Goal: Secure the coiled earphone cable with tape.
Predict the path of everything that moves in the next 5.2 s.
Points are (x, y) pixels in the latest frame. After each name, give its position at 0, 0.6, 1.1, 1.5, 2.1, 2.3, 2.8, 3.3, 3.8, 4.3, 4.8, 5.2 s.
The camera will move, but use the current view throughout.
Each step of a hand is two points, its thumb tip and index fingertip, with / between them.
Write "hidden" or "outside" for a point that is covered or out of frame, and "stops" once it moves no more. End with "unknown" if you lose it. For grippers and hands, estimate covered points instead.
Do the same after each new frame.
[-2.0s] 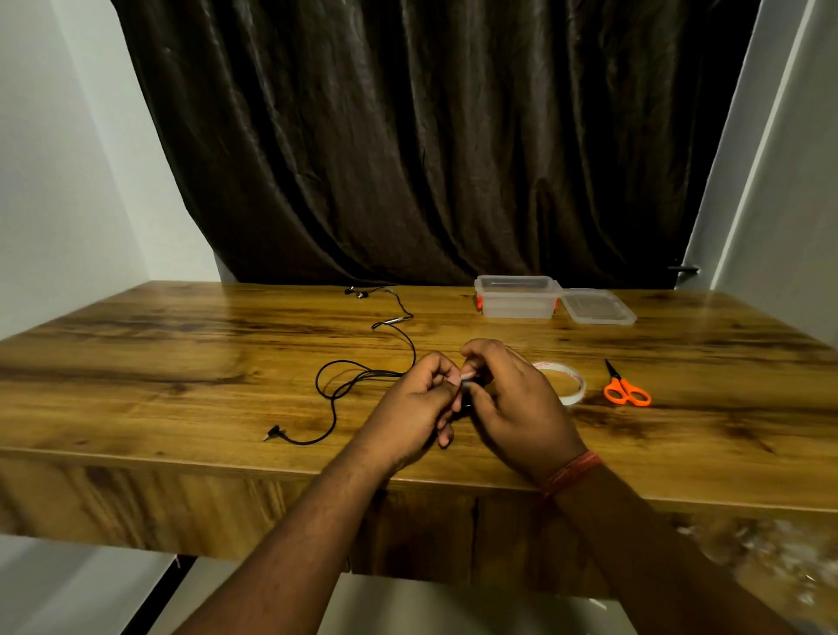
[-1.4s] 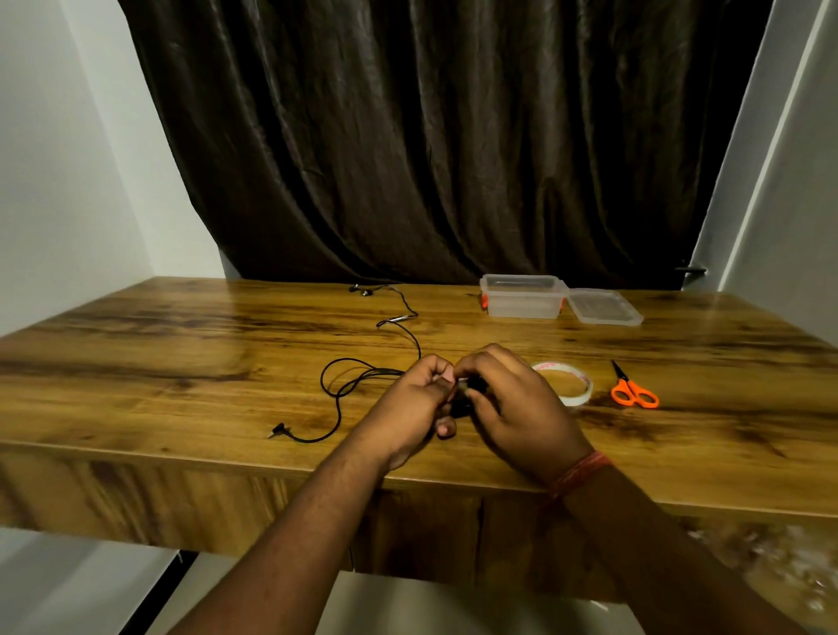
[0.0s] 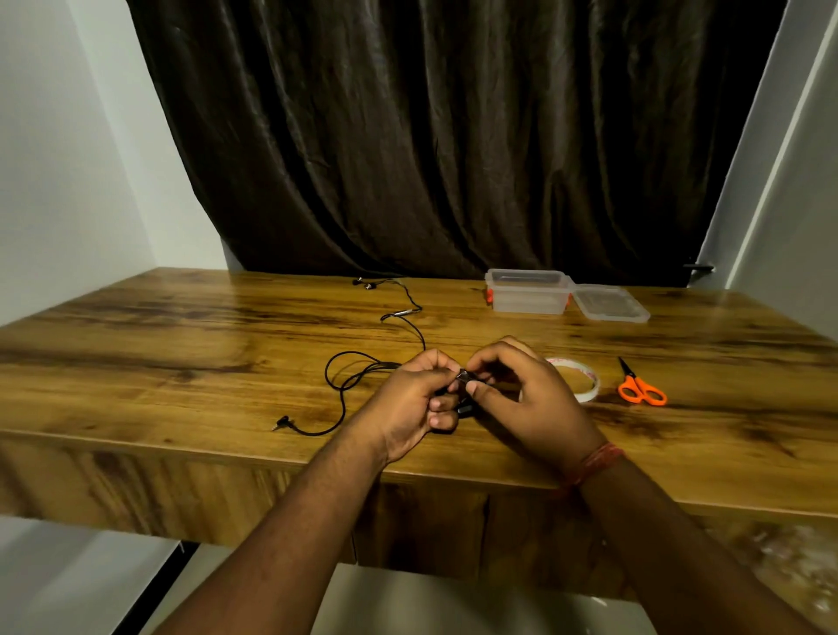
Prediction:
coiled black earphones: (463, 395) (462, 401) (459, 405) (474, 393) (472, 394) (469, 394) (469, 395) (469, 397) (474, 400) (484, 400) (487, 410) (489, 410)
left hand: (453, 374)/(453, 373) (452, 379)/(453, 375) (454, 377)/(452, 369) (459, 374)/(453, 372) (463, 380)/(457, 374) (470, 391)/(458, 376) (465, 391)/(458, 377) (456, 389)/(458, 378) (469, 373)/(463, 377) (475, 377)/(472, 381) (481, 387)/(483, 388) (481, 387)/(476, 386)
right hand: (470, 383)/(469, 370) (469, 394)/(455, 377) (463, 409)/(450, 383) (501, 363)/(500, 341) (471, 392)/(471, 370) (476, 391)/(474, 369) (475, 385)/(467, 376) (466, 400)/(471, 383) (471, 393)/(471, 390) (479, 382)/(475, 394) (486, 375)/(481, 380) (484, 376)/(488, 372)

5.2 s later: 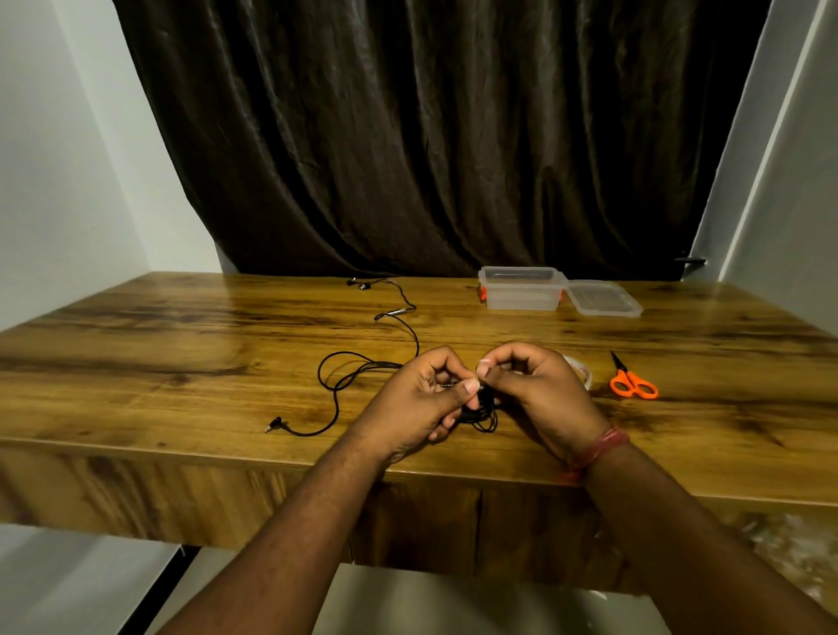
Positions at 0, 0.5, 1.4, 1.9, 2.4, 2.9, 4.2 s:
coiled black earphones: (481, 407) (468, 404) (464, 399) (466, 400) (472, 393) (481, 392) (466, 393)
left hand: (473, 385)/(468, 383) (462, 380)/(456, 379) (456, 368)/(456, 373) (463, 372)/(463, 374) (464, 371)/(466, 362) (472, 374)/(468, 364) (460, 361)/(469, 364)
right hand: (476, 373)/(480, 369) (469, 379)/(467, 378) (462, 385)/(470, 378) (471, 380)/(473, 372) (475, 370)/(476, 356) (476, 369)/(466, 356) (471, 374)/(469, 365)

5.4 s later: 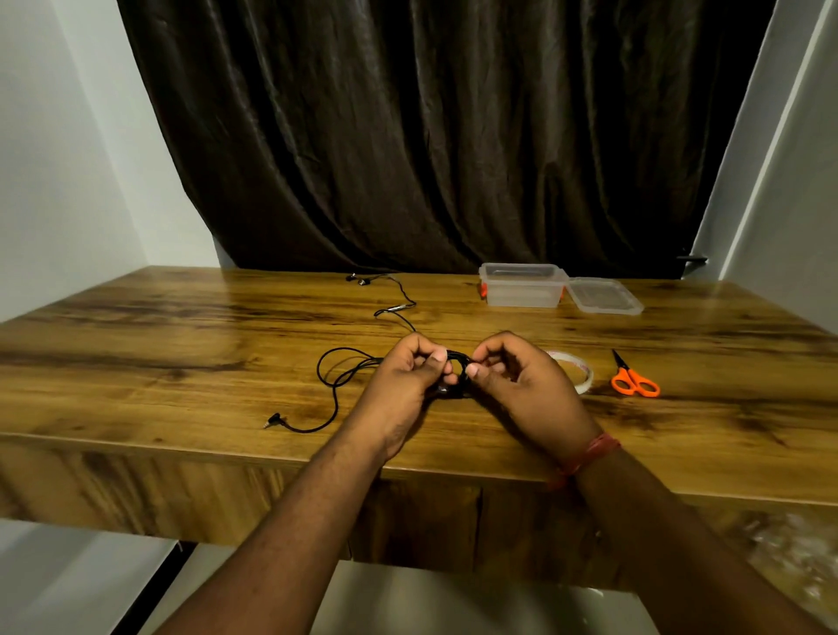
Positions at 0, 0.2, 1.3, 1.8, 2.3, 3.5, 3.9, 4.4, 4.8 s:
coiled black earphones: (453, 377) (460, 378) (454, 384) (454, 389) (457, 394) (461, 397) (458, 395) (458, 392) (450, 385)
left hand: (444, 355)/(447, 360) (448, 359)/(451, 362) (442, 349)/(445, 359) (444, 345)/(446, 359) (455, 353)/(455, 356) (452, 363)/(467, 368) (451, 360)/(466, 362) (446, 358)/(461, 357) (439, 360)/(453, 353)
right hand: (470, 368)/(474, 361) (469, 367)/(472, 354) (471, 367)/(469, 367) (454, 374)/(463, 369) (468, 364)/(464, 360) (472, 367)/(479, 362) (471, 367)/(477, 362) (466, 370)/(472, 359) (455, 389)/(457, 351)

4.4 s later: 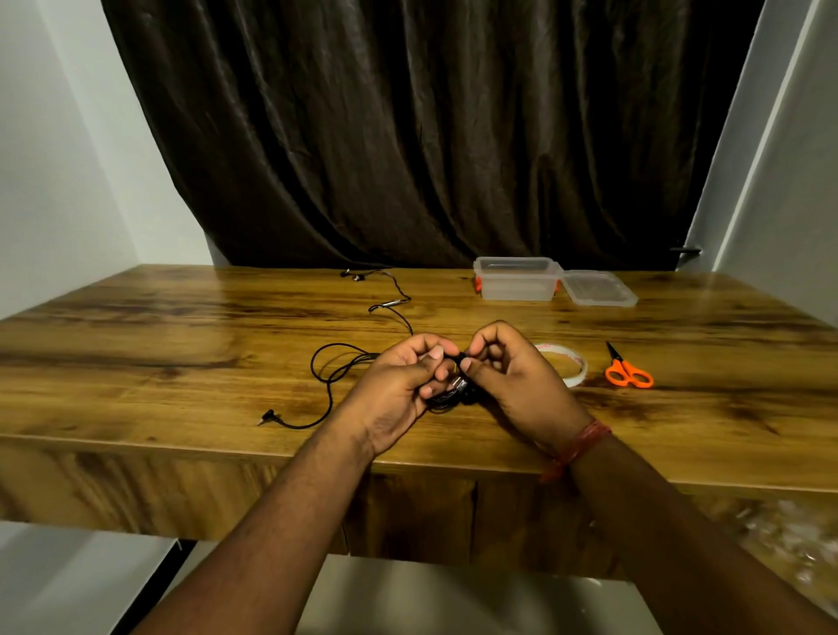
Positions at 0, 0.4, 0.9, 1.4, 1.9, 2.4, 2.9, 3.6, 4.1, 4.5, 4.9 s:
coiled black earphones: (452, 386) (444, 379) (453, 389) (448, 396) (444, 382) (441, 372) (437, 375) hidden hidden hidden hidden
white tape roll: (558, 365) (558, 365) (558, 365) (558, 365) (558, 365) (536, 361) (490, 361) (481, 367) (484, 365) (486, 366) (495, 369)
left hand: (440, 352)/(454, 351) (432, 355)/(446, 347) (443, 357)/(456, 354) (448, 357)/(451, 361) (433, 346)/(446, 340) (424, 355)/(439, 345) (424, 355)/(447, 342) (465, 359)/(464, 350) (458, 354)/(452, 361) (459, 353)/(455, 369) (455, 345)/(455, 359)
right hand: (460, 364)/(465, 353) (449, 383)/(451, 345) (463, 362)/(467, 355) (456, 367)/(455, 358) (529, 323)/(527, 318) (512, 376)/(514, 354) (499, 366)/(481, 338) (476, 372)/(480, 330) (480, 369)/(484, 326) (482, 370)/(483, 327) (503, 365)/(502, 318)

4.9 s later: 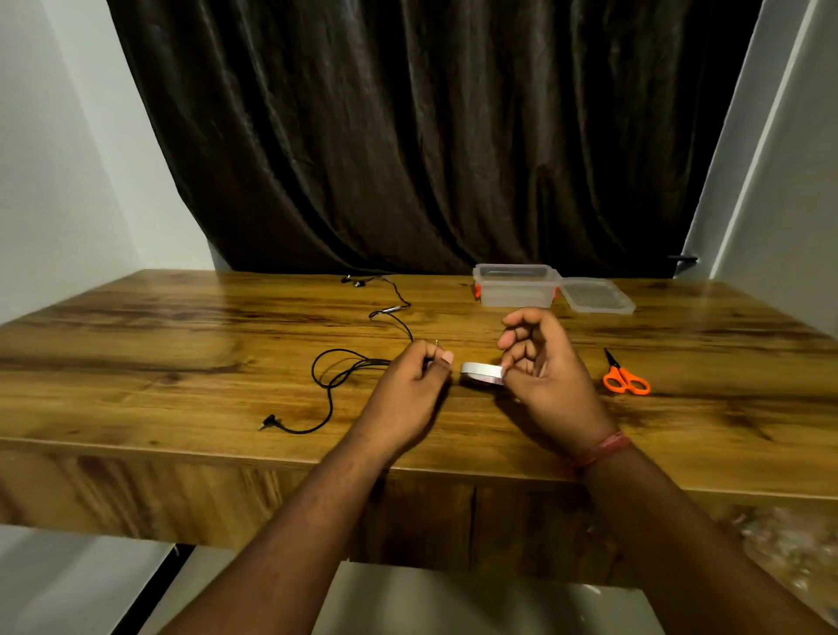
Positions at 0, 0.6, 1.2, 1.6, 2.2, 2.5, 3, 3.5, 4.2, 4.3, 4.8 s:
coiled black earphones: hidden hidden (444, 376) (440, 375) (438, 367) (429, 370) stops
white tape roll: (494, 376) (492, 378) (507, 371) (507, 367) (508, 365) (503, 371) (489, 376) (477, 378) (474, 383) stops
orange-handled scissors: (621, 374) (621, 374) (621, 374) (621, 374) (621, 374) (621, 374) (621, 374) (621, 374) (602, 377) (593, 381) (579, 402)
left hand: (455, 352)/(454, 365) (461, 363)/(459, 374) (440, 361)/(451, 369) (429, 351)/(442, 360) (437, 355)/(438, 355) (427, 354)/(428, 350) (423, 352)/(423, 350) stops
right hand: (501, 371)/(501, 325) (486, 375)/(484, 333) (531, 352)/(518, 355) (537, 351)/(521, 355) (516, 334)/(525, 361) (519, 341)/(520, 352) (506, 345)/(503, 348) (498, 345)/(497, 365) (604, 380)/(623, 384) (596, 385)/(616, 389) (587, 406)/(602, 390)

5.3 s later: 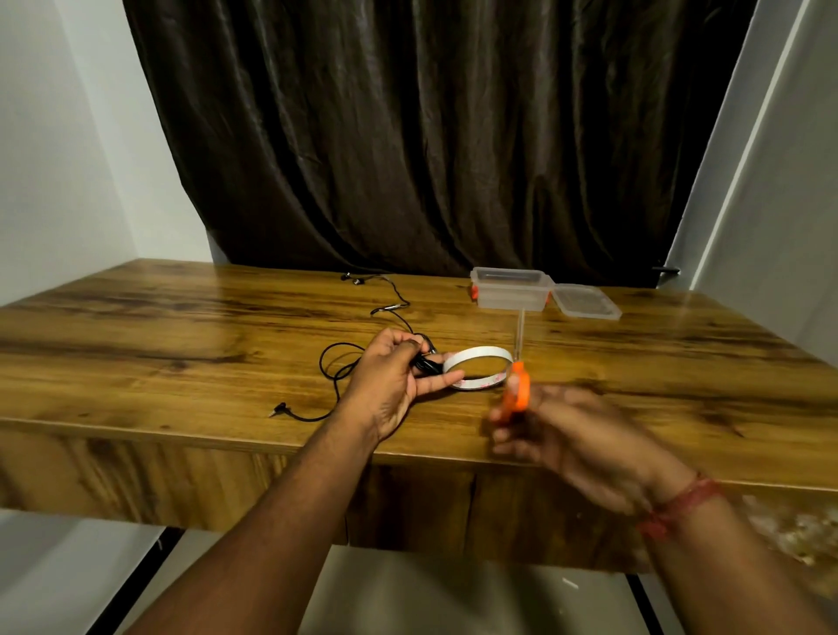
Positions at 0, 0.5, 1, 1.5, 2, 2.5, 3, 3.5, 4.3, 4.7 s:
orange-handled scissors: (519, 373) (441, 395) (439, 402) (443, 390) (441, 389) (542, 370) (595, 372) (585, 368) stops
right hand: (500, 389)/(484, 421) (440, 396)/(405, 438) (431, 408)/(403, 446) (439, 394)/(406, 431) (434, 398)/(414, 430) (529, 392)/(537, 417) (600, 376)/(616, 387) (583, 381)/(603, 386) (613, 395)/(611, 391) (610, 387)/(606, 383)

